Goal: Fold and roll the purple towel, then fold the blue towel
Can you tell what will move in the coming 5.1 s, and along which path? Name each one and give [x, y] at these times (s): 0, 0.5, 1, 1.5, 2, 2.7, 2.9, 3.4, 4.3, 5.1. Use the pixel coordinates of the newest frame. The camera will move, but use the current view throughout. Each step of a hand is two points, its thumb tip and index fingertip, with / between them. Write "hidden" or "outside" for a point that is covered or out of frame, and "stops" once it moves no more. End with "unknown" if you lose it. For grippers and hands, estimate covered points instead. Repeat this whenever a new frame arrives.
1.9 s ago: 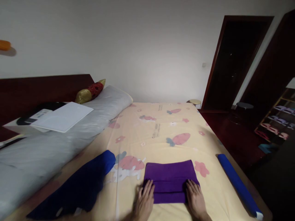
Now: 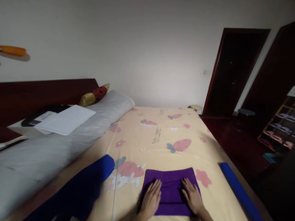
left hand: [160, 192]/[162, 181] [152, 184]/[151, 172] [152, 212]/[160, 203] [154, 206]/[159, 198] [155, 187]/[156, 181] [146, 177]/[147, 177] [147, 173]/[147, 174] [164, 186]/[166, 175] unknown
right hand: [183, 190]/[182, 181] [192, 186]/[194, 177] [189, 211]/[184, 201] [191, 208]/[186, 196] [178, 188]/[179, 181] [193, 172]/[192, 174] [194, 171]/[193, 174] [173, 187]/[171, 176] [189, 209]/[184, 198] [181, 207]/[178, 194]

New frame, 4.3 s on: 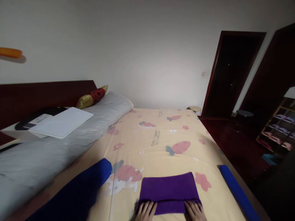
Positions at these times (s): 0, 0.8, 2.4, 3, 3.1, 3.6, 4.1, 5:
purple towel: [169, 193] [168, 196] [168, 195] [168, 195] [168, 197] [169, 197] [168, 197] [168, 201]
right hand: [188, 215]/[183, 203] [180, 213]/[177, 199] [191, 212]/[187, 202] [175, 210]/[171, 196] [171, 208]/[169, 195] [177, 200]/[175, 189] [186, 209]/[183, 194] [170, 208]/[166, 193]

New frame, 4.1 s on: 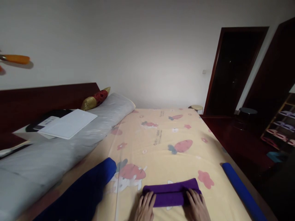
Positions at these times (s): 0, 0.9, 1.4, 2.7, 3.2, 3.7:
purple towel: [171, 194] [170, 198] [171, 198] outside [184, 215] outside
left hand: [146, 212]/[156, 194] [167, 209]/[171, 189] [150, 206]/[154, 189] [143, 209]/[150, 193] outside/[165, 206] outside/[180, 208]
right hand: [190, 206]/[186, 192] [174, 205]/[169, 191] [191, 201]/[188, 186] [208, 206]/[199, 190] [203, 186]/[197, 173] [186, 220]/[189, 209]

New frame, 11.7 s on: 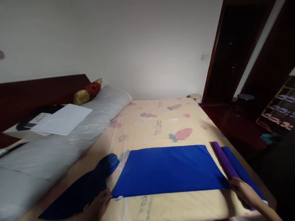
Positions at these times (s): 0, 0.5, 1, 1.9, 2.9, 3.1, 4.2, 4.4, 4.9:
blue towel: [171, 170] [171, 174] [170, 176] [170, 177] [170, 177] [170, 177] [168, 170] stops
right hand: [232, 187]/[231, 190] [237, 195]/[236, 196] [219, 172]/[215, 165] [173, 181]/[173, 170] [169, 179]/[168, 169] [185, 175]/[185, 165] [199, 158]/[201, 149] [199, 158]/[201, 149] [172, 159]/[170, 152]

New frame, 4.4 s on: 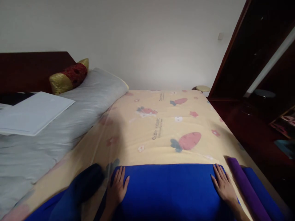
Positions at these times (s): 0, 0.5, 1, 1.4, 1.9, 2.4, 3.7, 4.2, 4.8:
blue towel: [171, 194] [171, 192] [172, 194] [172, 193] [170, 197] [173, 202] stops
left hand: [128, 178]/[124, 168] [171, 179]/[173, 168] [171, 180]/[174, 168] [159, 178]/[158, 166] [129, 175]/[124, 167] [155, 195]/[154, 181] outside/[127, 206] [170, 220]/[174, 208] outside/[173, 206]
right hand: [212, 179]/[215, 166] [175, 180]/[173, 168] [174, 180]/[172, 169] [187, 179]/[188, 166] [215, 179]/[219, 168] [192, 193]/[195, 178] [220, 220]/[225, 203] outside/[174, 210] outside/[221, 215]

